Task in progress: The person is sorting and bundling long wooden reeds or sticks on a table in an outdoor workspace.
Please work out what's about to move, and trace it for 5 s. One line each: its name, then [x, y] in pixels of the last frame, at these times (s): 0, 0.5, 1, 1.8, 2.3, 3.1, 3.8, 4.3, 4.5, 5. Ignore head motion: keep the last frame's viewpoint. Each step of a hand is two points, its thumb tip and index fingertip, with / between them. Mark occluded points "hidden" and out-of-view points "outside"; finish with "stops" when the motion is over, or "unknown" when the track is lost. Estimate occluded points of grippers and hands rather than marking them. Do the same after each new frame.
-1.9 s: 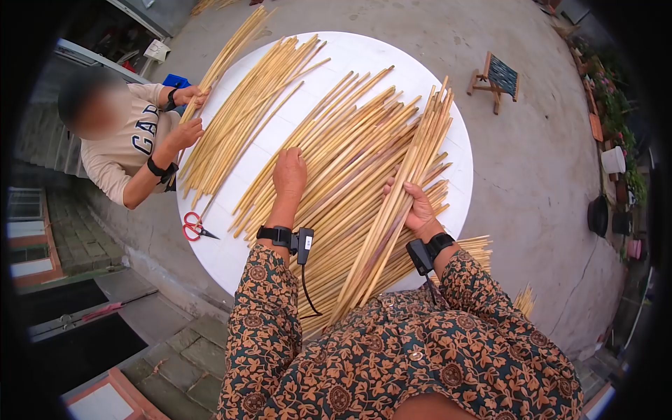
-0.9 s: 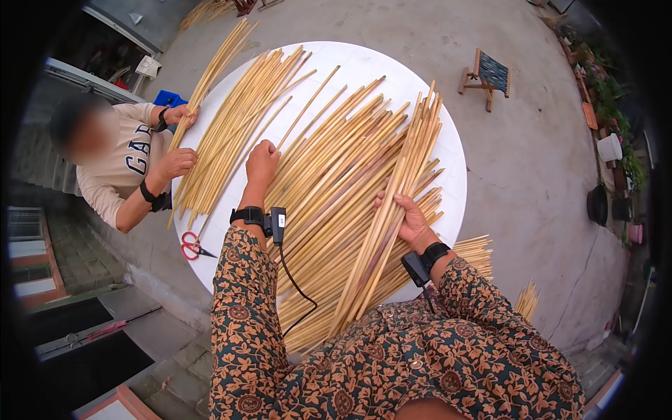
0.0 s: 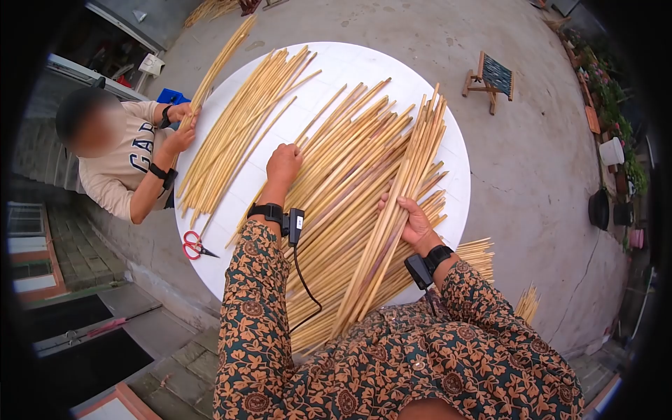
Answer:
thick bundle of reeds: [395, 210] [397, 210] [396, 215] [388, 216] [390, 214] [394, 210] [388, 209] [386, 225] [388, 209] [390, 260]
small handful of reeds: hidden hidden hidden hidden hidden [308, 157] [300, 144] [303, 162] [303, 152] [340, 268]
left hand: [299, 156]/[295, 155] [301, 157]/[298, 155] [287, 147]/[290, 151] [302, 173]/[298, 166] [259, 166]/[257, 161] [309, 160]/[306, 159] [302, 146]/[300, 144] [306, 164]/[301, 158] [306, 152]/[302, 146] [345, 277]/[337, 259]
right hand: [400, 198]/[387, 193] [402, 199]/[388, 195] [400, 203]/[387, 198] [391, 206]/[382, 192] [392, 203]/[382, 192] [396, 200]/[383, 194] [390, 200]/[377, 194] [388, 216]/[376, 209] [391, 198]/[379, 193] [398, 245]/[380, 233]

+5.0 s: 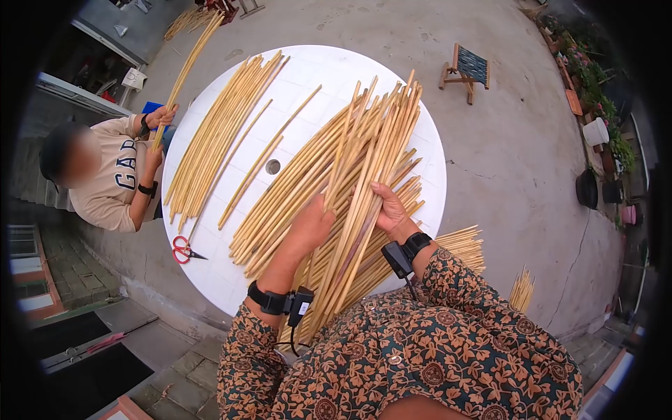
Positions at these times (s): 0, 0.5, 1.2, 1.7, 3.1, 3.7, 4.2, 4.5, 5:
thick bundle of reeds: [368, 199] [350, 205] [248, 309] [258, 288] [191, 336] [200, 358] [226, 314] [355, 238] [464, 142]
single reed: hidden hidden hidden hidden [346, 277] [344, 257] [313, 264] [383, 214] hidden
left hand: [333, 209]/[326, 200] [359, 233]/[350, 208] [280, 313]/[257, 272] [293, 291]/[286, 282] [190, 336]/[169, 322] [200, 359]/[177, 337] [235, 321]/[224, 283] [348, 226]/[339, 197] [464, 136]/[448, 127]
right hand: [372, 184]/[358, 181] [358, 184]/[345, 174] [230, 347]/[194, 293] [256, 339]/[229, 262] [346, 282]/[340, 278] [351, 254]/[344, 254] [321, 279]/[322, 280] [383, 249]/[372, 213] [461, 165]/[482, 132]

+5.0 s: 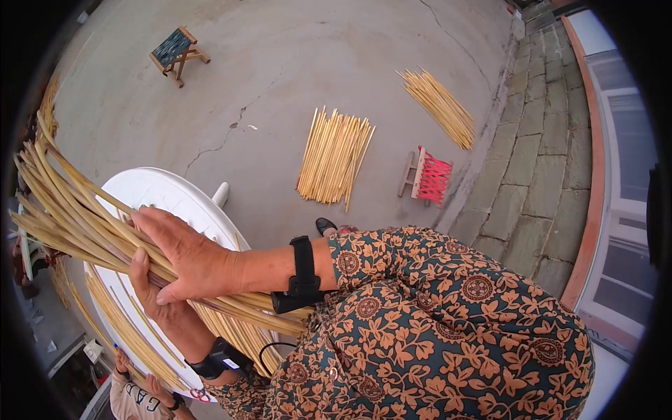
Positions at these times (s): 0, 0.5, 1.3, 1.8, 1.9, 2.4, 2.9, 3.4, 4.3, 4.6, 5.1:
thick bundle of reeds: [147, 252] [363, 240] [359, 222] [486, 75] [492, 75] [473, 56] [466, 66] [447, 94] [462, 92] [462, 92] hidden
left hand: [136, 256]/[135, 232] [400, 256]/[387, 232] [409, 240]/[393, 207] [511, 69]/[502, 68] [512, 70]/[505, 70] [484, 49]/[479, 55] [476, 64]/[471, 70] [462, 86]/[457, 92] [476, 61]/[465, 64] [510, 163]/[495, 165] [485, 274]/[472, 275]
right hand: [167, 302]/[138, 216] [404, 310]/[390, 216] [412, 268]/[410, 211] [510, 96]/[513, 70] [513, 96]/[515, 73] [493, 73]/[487, 55] [482, 85]/[477, 70] [463, 107]/[458, 94] [488, 110]/[482, 108] [469, 68]/[460, 65] [452, 117]/[432, 109]

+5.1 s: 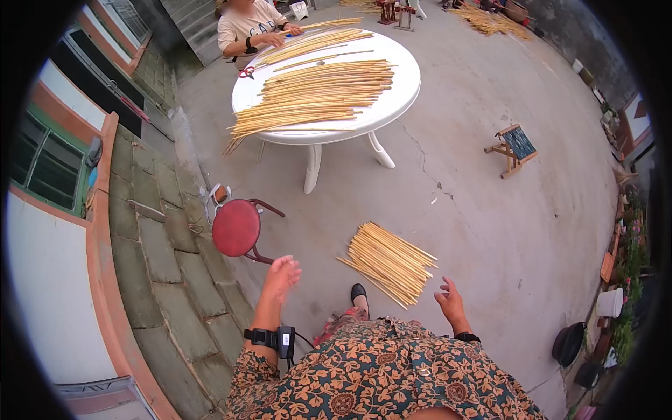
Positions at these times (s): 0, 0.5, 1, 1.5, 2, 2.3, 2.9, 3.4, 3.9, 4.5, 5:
large pile of reeds: [315, 94] [315, 94] [307, 140] [295, 130] [313, 140] stops
single reed: [304, 130] [304, 130] [283, 201] [282, 185] [303, 202] [305, 204] [306, 211] [308, 198] [309, 202] [304, 204] [299, 216]
single reed: hidden hidden hidden hidden hidden [277, 156] [277, 156] [277, 156] [284, 162] [275, 158] [292, 155]
left hand: [291, 262]/[292, 257] [198, 153]/[198, 151] [246, 172]/[238, 152] [252, 146]/[249, 128] [254, 182]/[257, 171] [258, 178]/[262, 169] [268, 171]/[268, 174] [264, 161]/[265, 158] [257, 163]/[259, 159] [258, 178]/[260, 168] [269, 178]/[270, 166]
right hand: [436, 294]/[445, 278] [264, 131]/[263, 110] [269, 164]/[265, 150] [278, 136]/[272, 128] [301, 170]/[296, 163] [302, 168]/[298, 162] [301, 174]/[301, 171] [298, 161]/[296, 158] [305, 166]/[305, 164] [294, 165]/[290, 162] [304, 167]/[305, 164]

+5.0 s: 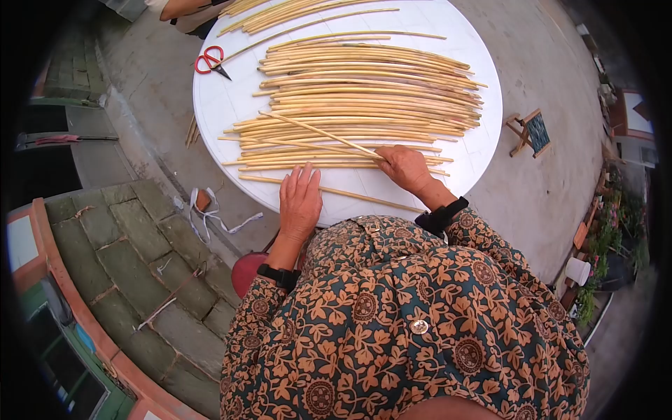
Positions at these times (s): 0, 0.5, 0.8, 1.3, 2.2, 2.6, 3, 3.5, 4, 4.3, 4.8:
single reed: [357, 147] [353, 161] [354, 161] [357, 137] hidden hidden hidden hidden hidden hidden hidden
few thin reeds: hidden hidden hidden hidden [359, 146] [378, 152] [397, 131] [419, 140] [402, 135] [392, 134] [393, 135]
left hand: [318, 193]/[316, 172] [331, 194]/[328, 172] [331, 192]/[328, 170] [331, 182]/[327, 157] [332, 176]/[321, 149] [345, 172]/[334, 146] [359, 158]/[346, 132] [369, 175]/[365, 146] [361, 174]/[357, 146] [350, 168]/[341, 141] [356, 169]/[349, 144]
right hand: [380, 165]/[378, 156] [378, 160]/[378, 156] [380, 163]/[378, 157] [379, 149]/[377, 143] [379, 152]/[373, 147] [403, 155]/[397, 149] [420, 141]/[414, 130] [432, 150]/[424, 141] [421, 139]/[417, 135] [424, 141]/[418, 131] [419, 141]/[412, 134]

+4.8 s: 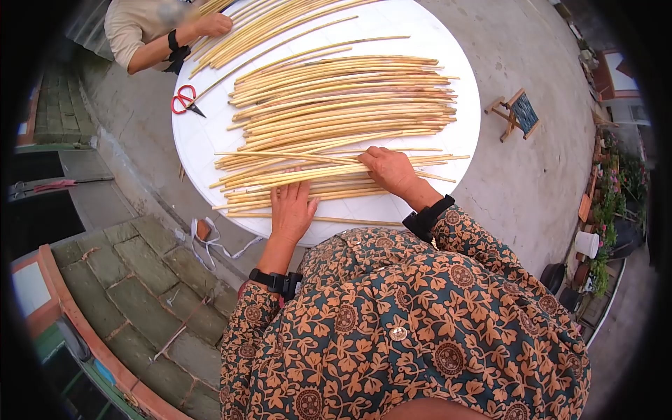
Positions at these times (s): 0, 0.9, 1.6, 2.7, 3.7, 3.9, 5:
few thin reeds: [338, 168] [102, 71] outside stops
single thin reed: hidden hidden hidden hidden [316, 79] [320, 80] [334, 71]
left hand: [315, 199]/[306, 177] [128, 93]/[123, 94] [256, 56]/[265, 45] [256, 89]/[263, 78] [275, 100]/[281, 79] [276, 100]/[284, 79] [279, 104]/[287, 82]
right hand: [371, 165]/[364, 160] [309, 173]/[287, 131] [328, 89]/[325, 79] [339, 98]/[335, 89] [336, 83]/[339, 82] [340, 85]/[342, 86] [356, 86]/[360, 86]

